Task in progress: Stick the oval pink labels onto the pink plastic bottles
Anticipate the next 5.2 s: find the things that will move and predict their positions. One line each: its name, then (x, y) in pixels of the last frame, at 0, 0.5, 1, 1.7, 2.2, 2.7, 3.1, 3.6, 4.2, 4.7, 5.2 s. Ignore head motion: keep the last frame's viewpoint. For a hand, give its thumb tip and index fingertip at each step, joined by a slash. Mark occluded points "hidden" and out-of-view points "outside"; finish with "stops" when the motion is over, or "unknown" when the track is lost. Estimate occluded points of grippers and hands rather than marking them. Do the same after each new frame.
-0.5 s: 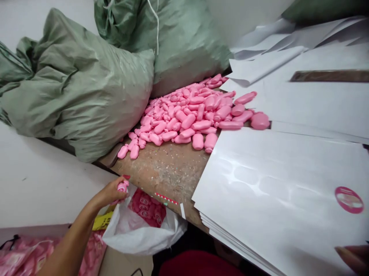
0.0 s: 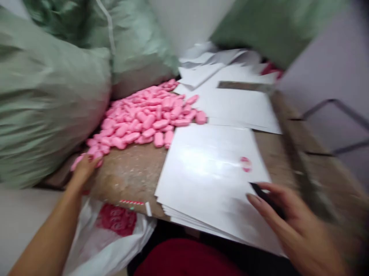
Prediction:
pink plastic bottle: (97, 159) (165, 149) (246, 174) (243, 175) (242, 195) (244, 197) (245, 196) (244, 196) (240, 182) (220, 202) (220, 201)
black hand tool: (266, 199) (268, 164) (266, 164) (272, 162) (263, 182) (259, 180) (258, 181) (266, 183) (316, 167) (296, 210) (289, 214)
oval pink label: (246, 164) (246, 164) (246, 164) (246, 164) (246, 164) (246, 164) (246, 164) (246, 164) (286, 146) (257, 208) (250, 215)
left hand: (104, 155)/(101, 157) (176, 154)/(172, 147) (237, 173)/(259, 174) (227, 170)/(252, 172) (228, 186)/(243, 187) (231, 188)/(244, 187) (237, 187)/(247, 187) (234, 186)/(243, 187) (236, 188)/(257, 181) (241, 223)/(243, 201) (227, 183)/(229, 183)
right hand: (249, 196)/(252, 189) (268, 165)/(258, 160) (265, 164)/(256, 162) (266, 161)/(259, 158) (263, 181)/(253, 177) (261, 179)/(251, 176) (261, 180)/(251, 177) (261, 180)/(252, 176) (313, 173)/(295, 158) (261, 200)/(267, 202) (259, 203)/(254, 209)

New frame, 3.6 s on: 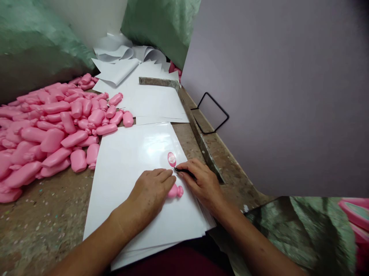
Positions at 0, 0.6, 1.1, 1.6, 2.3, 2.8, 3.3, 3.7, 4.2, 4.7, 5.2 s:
pink plastic bottle: (174, 191) (166, 185) (143, 232) (147, 226) (154, 226) (155, 225) (154, 223) (155, 224) (155, 220) stops
black hand tool: (184, 172) (201, 157) (195, 207) (191, 216) (181, 217) (180, 214) (179, 212) (180, 212) (181, 207) stops
oval pink label: (172, 159) (183, 142) (173, 218) (168, 231) (160, 232) (160, 231) (159, 228) (159, 232) (160, 225) stops
left hand: (165, 186)/(172, 183) (163, 193)/(176, 178) (160, 252)/(164, 213) (142, 208)/(154, 193) (136, 201)/(159, 197) (137, 202)/(158, 195) (151, 209)/(159, 193) (151, 208)/(161, 196) (149, 205)/(158, 193) stops
right hand: (181, 171)/(176, 170) (200, 162)/(190, 152) (173, 210)/(178, 207) (169, 220)/(170, 223) (161, 223)/(165, 191) (161, 220)/(164, 190) (160, 218)/(161, 192) (161, 223)/(160, 196) (160, 217)/(164, 189) stops

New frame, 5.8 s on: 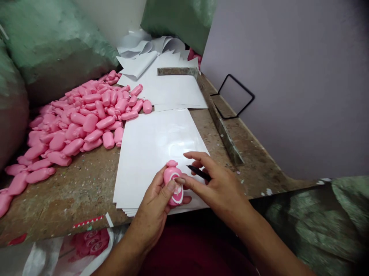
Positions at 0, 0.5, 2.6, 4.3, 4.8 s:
pink plastic bottle: (3, 205) (3, 205) (39, 184) (90, 183) (157, 164)
black hand tool: (199, 172) (202, 168) (182, 211) hidden (198, 171)
white glossy backing sheet: (160, 153) (160, 153) (158, 160) (170, 92) (173, 96)
left hand: (177, 176)/(177, 165) (185, 190)/(179, 166) (45, 183)/(33, 172) (91, 180)/(89, 174) (166, 161)/(162, 155)
right hand: (180, 176)/(180, 160) (184, 168)/(185, 166) (187, 196)/(171, 199) (183, 104)/(186, 100) (191, 172)/(190, 173)

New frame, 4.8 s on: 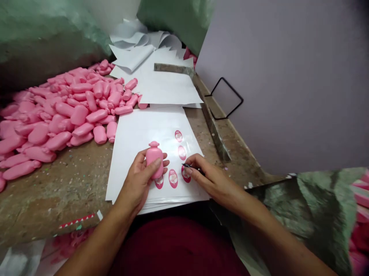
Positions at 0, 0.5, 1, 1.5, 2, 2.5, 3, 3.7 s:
pink plastic bottle: (154, 160) (158, 159) (159, 159) (157, 159) (167, 166) (172, 175) stops
black hand tool: (191, 167) (187, 171) (185, 171) (183, 172) (201, 168) (200, 170) stops
left hand: (163, 157)/(157, 151) (162, 156)/(159, 148) (163, 156)/(159, 149) (161, 155)/(158, 149) (170, 156)/(170, 152) (161, 155)/(179, 158) (164, 159)/(177, 158) (160, 157)/(179, 157)
right hand: (185, 168)/(183, 169) (184, 171)/(182, 173) (182, 171)/(181, 174) (176, 171)/(181, 173) (186, 169)/(187, 172) (180, 170)/(187, 179) (179, 169)/(186, 178) (177, 172)/(184, 180)

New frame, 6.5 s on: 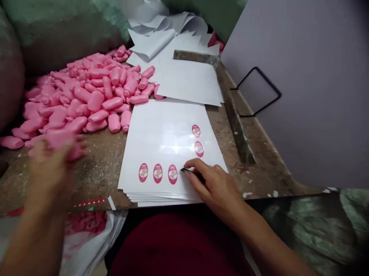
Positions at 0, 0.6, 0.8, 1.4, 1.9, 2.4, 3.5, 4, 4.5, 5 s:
pink plastic bottle: (52, 154) (156, 149) (155, 149) (155, 150) (155, 149) (154, 151) (153, 150) (154, 150) (175, 170) (179, 173)
black hand tool: (193, 172) (186, 169) (186, 168) (186, 166) (185, 165) (187, 170) (188, 168) (193, 170) (207, 173) (209, 174)
right hand: (188, 171)/(183, 170) (184, 167)/(182, 170) (182, 166)/(181, 169) (182, 164)/(182, 166) (180, 164)/(180, 165) (184, 168)/(184, 169) (184, 166)/(183, 168) (177, 166)/(186, 172) (183, 168)/(186, 176) (185, 166)/(190, 176)

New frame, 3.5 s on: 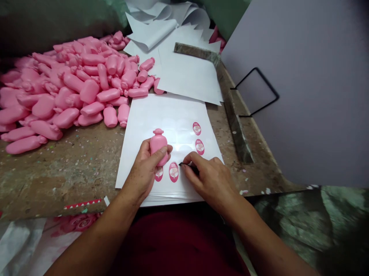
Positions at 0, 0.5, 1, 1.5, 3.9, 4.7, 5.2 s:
pink plastic bottle: (159, 148) (158, 148) (180, 169) (183, 172) hidden hidden hidden
pink plastic bottle: (110, 117) (110, 117) (110, 117) (110, 117) (110, 117) (108, 120) (163, 149)
black hand tool: (190, 166) (196, 169) (214, 173) (217, 174) (209, 159) (191, 173) (189, 171)
oval pink label: (174, 172) (174, 172) (182, 179) (184, 178) hidden hidden hidden
left hand: (167, 146)/(162, 142) (167, 147)/(161, 142) (169, 147)/(187, 151) (172, 151)/(187, 153) (61, 187)/(69, 179) (122, 127)/(116, 120) (173, 150)/(165, 142)
right hand: (185, 164)/(185, 166) (179, 164)/(188, 171) (190, 168)/(191, 176) (192, 166)/(195, 176) (192, 163)/(192, 163) (187, 171)/(180, 168) (186, 169)/(184, 172)

